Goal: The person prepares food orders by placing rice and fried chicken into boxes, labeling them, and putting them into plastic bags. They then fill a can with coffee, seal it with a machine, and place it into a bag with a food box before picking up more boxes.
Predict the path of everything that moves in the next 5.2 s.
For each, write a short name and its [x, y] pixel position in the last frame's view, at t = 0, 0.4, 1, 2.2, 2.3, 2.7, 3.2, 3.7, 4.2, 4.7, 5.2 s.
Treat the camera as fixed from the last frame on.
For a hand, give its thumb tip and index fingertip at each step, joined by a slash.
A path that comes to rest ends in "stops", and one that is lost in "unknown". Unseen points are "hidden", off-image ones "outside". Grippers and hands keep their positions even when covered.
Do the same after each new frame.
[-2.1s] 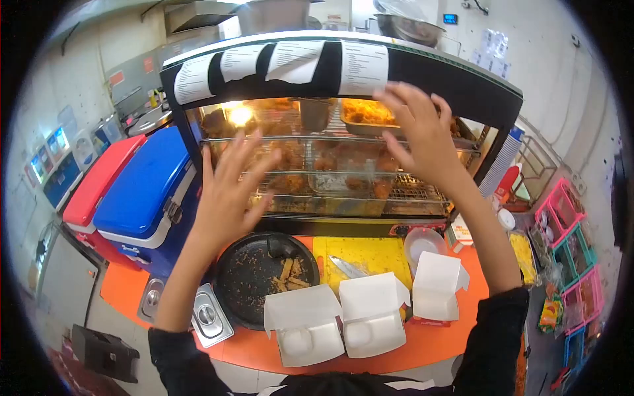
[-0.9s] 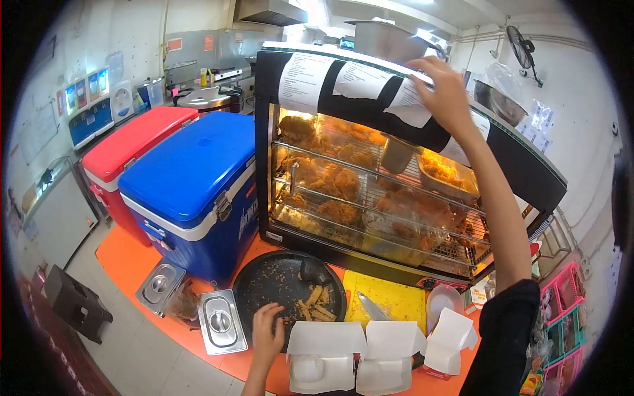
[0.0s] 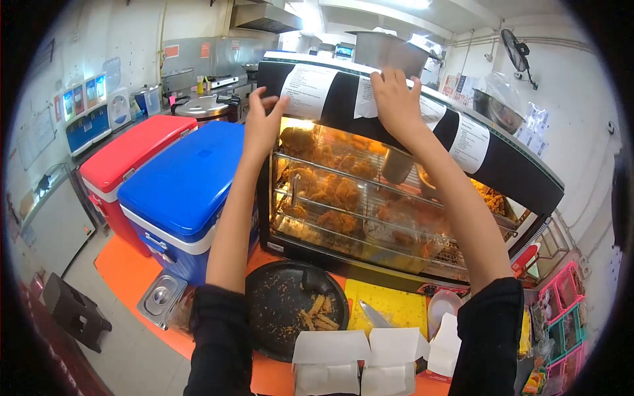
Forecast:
white takeaway box with rice: [328, 363] [328, 363] [328, 363] [328, 363] [328, 363] [328, 363] [328, 363] [328, 363] [323, 361] [313, 374] [347, 377]
empty white takeaway box: [445, 348] [445, 348] [445, 348] [445, 348] [445, 348] [445, 348] [445, 348] [445, 348] [445, 348] [466, 356] [489, 309]
left hand: [284, 102]/[265, 91] [300, 110]/[277, 89] [316, 104]/[329, 65] [251, 305]/[229, 292] [249, 346]/[227, 335] [249, 378]/[225, 376] [244, 372]/[222, 372] [262, 389]/[246, 380] [294, 380]/[290, 381] outside outside/[311, 394]
right hand: [386, 92]/[379, 80] [382, 94]/[378, 75] [380, 94]/[377, 86] [342, 74]/[350, 65] [334, 71]/[344, 63] [333, 68]/[344, 61] [404, 340]/[399, 332] [453, 390]/[458, 380] [438, 395]/[445, 388] [462, 383]/[459, 379] [467, 363]/[471, 351]

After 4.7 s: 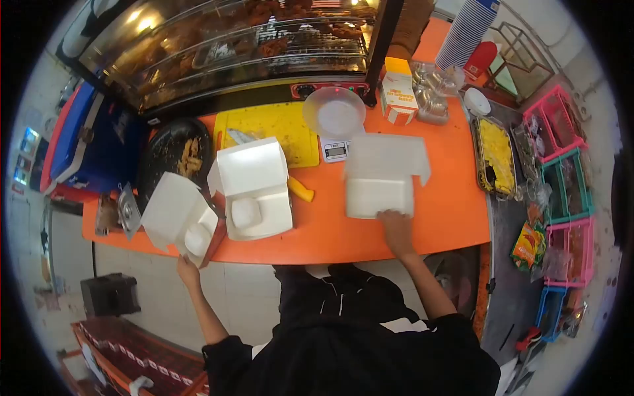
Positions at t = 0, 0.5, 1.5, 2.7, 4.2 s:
white takeaway box with rice: [184, 220] [209, 216] [337, 236] [392, 197] [392, 197]
white takeaway box with rice: [254, 189] [254, 189] [410, 158] [402, 133] [402, 133]
empty white takeaway box: [382, 177] [393, 98] stops
knife with yellow handle: [248, 139] [248, 139] [248, 139] [248, 139] [289, 147]
left hand: [185, 254]/[184, 253] [195, 246]/[193, 242] [298, 251]/[296, 244] [223, 199]/[225, 189] [240, 178]/[239, 169]
right hand: [384, 220]/[380, 215] [371, 187]/[369, 167] [415, 208]/[411, 206] [307, 204]/[310, 187] [298, 193]/[304, 178]

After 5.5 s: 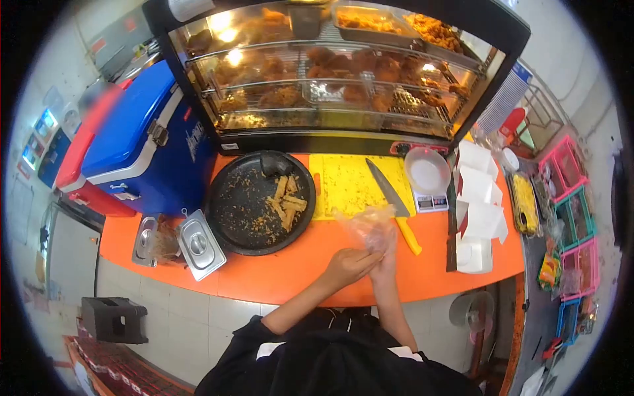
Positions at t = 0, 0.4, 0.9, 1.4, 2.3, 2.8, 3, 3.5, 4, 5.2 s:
left hand: [374, 259]/[377, 252] [399, 278]/[406, 271] [415, 286]/[426, 276] [260, 15]/[270, 1] outside outside [202, 39]/outside [320, 373]/[309, 367] [333, 371]/[323, 367] outside
right hand: [389, 234]/[377, 229] [438, 238]/[416, 213] [442, 209]/[416, 188] [423, 187]/[418, 176] [407, 186]/[402, 183] [388, 200]/[384, 199] [379, 219]/[373, 219] [369, 248]/[363, 250] [383, 291]/[377, 293] [279, 357]/[281, 358]

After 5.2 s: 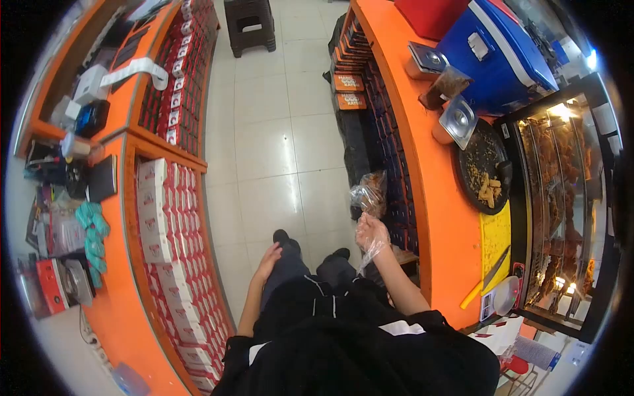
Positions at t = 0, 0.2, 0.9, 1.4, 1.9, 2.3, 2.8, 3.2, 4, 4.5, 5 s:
orange Mang Katsu box: [348, 83] [348, 83] [348, 83] [349, 82] [316, 81] [331, 82] [463, 246] [472, 246] [487, 221] stops
orange Mang Katsu box: hidden hidden hidden hidden [314, 100] [331, 112] [435, 246] [445, 247] [458, 214] stops
orange Mang Katsu box: [351, 101] [351, 101] [351, 101] [351, 100] [337, 104] [349, 174] [379, 333] [463, 306] [467, 279] stops
left hand: [276, 248]/[276, 241] [275, 243]/[282, 241] [319, 84]/[318, 85] [341, 78]/[332, 78] [302, 78]/[312, 85] [338, 67]/[350, 82] [469, 226]/[467, 216] [474, 220]/[479, 201] [260, 200]/[255, 191] [248, 111]/[246, 109] [350, 23]/[352, 19]
right hand: [367, 213]/[366, 216] [357, 182]/[355, 182] [341, 117]/[340, 120] [346, 95]/[345, 100] [333, 99]/[331, 106] [341, 169]/[340, 173] [372, 329]/[371, 331] [462, 314]/[460, 321] [360, 162]/[358, 156] [349, 31]/[360, 36] [350, 29]/[358, 35]

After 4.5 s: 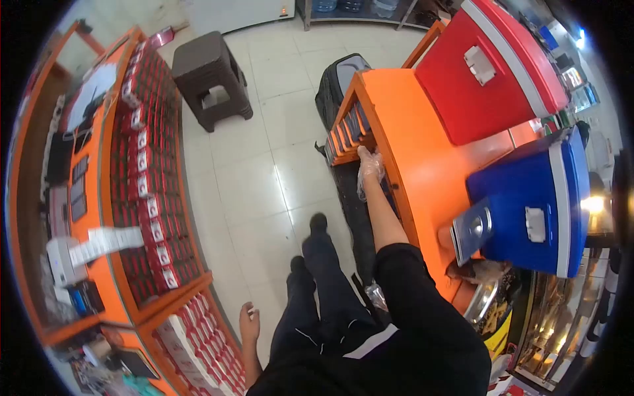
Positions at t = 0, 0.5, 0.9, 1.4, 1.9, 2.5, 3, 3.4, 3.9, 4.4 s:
white takeaway box with rice: [485, 395] [485, 395] [485, 395] [485, 395] [485, 395] [485, 395] [485, 395] outside outside outside
empty white takeaway box: [500, 385] [500, 385] [500, 385] [500, 385] [500, 385] [500, 385] [500, 385] [501, 385] outside outside
orange Mang Katsu box: hidden [355, 127] [360, 132] [365, 219] outside [480, 377] stops
left hand: [258, 308]/[253, 300] [354, 113]/[357, 104] [361, 121]/[361, 120] [332, 197]/[334, 201] outside [474, 382]/[478, 371] outside outside/[464, 393] outside outside
right hand: [361, 150]/[374, 151] [358, 133]/[367, 135] [363, 147]/[372, 150] [363, 243]/[367, 244] outside outside outside [485, 394]/[482, 390] outside outside

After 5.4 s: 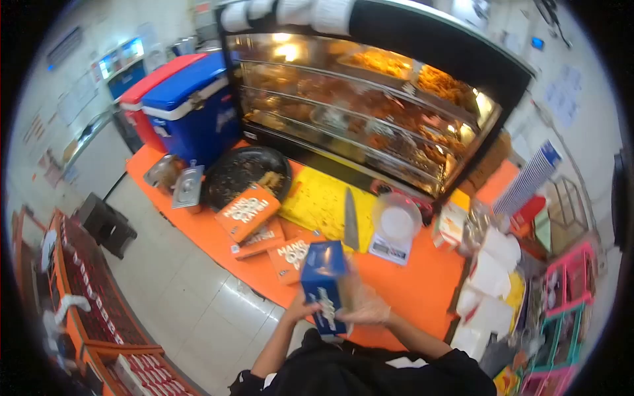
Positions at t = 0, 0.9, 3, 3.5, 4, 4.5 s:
knife with yellow handle: [351, 224] [351, 224] [351, 224] [351, 224] [351, 224] [327, 205]
orange Mang Katsu box: [248, 212] [248, 212] [349, 308] [421, 323] [431, 316] [431, 316]
orange Mang Katsu box: [259, 240] [259, 240] [259, 240] [259, 240] [255, 233] [268, 260]
orange Mang Katsu box: [291, 259] [322, 302] [448, 281] stops
orange Mang Katsu box: [326, 287] [449, 245] stops
left hand: [317, 298]/[311, 277] [322, 322]/[317, 308] [323, 298]/[338, 287] [404, 288]/[411, 289] [287, 260]/[277, 240] [255, 269]/[253, 241]
right hand: [344, 312]/[343, 270] [367, 308]/[356, 275] [396, 320]/[398, 307] [450, 311]/[450, 306] [372, 285]/[380, 271] [334, 243]/[335, 226]

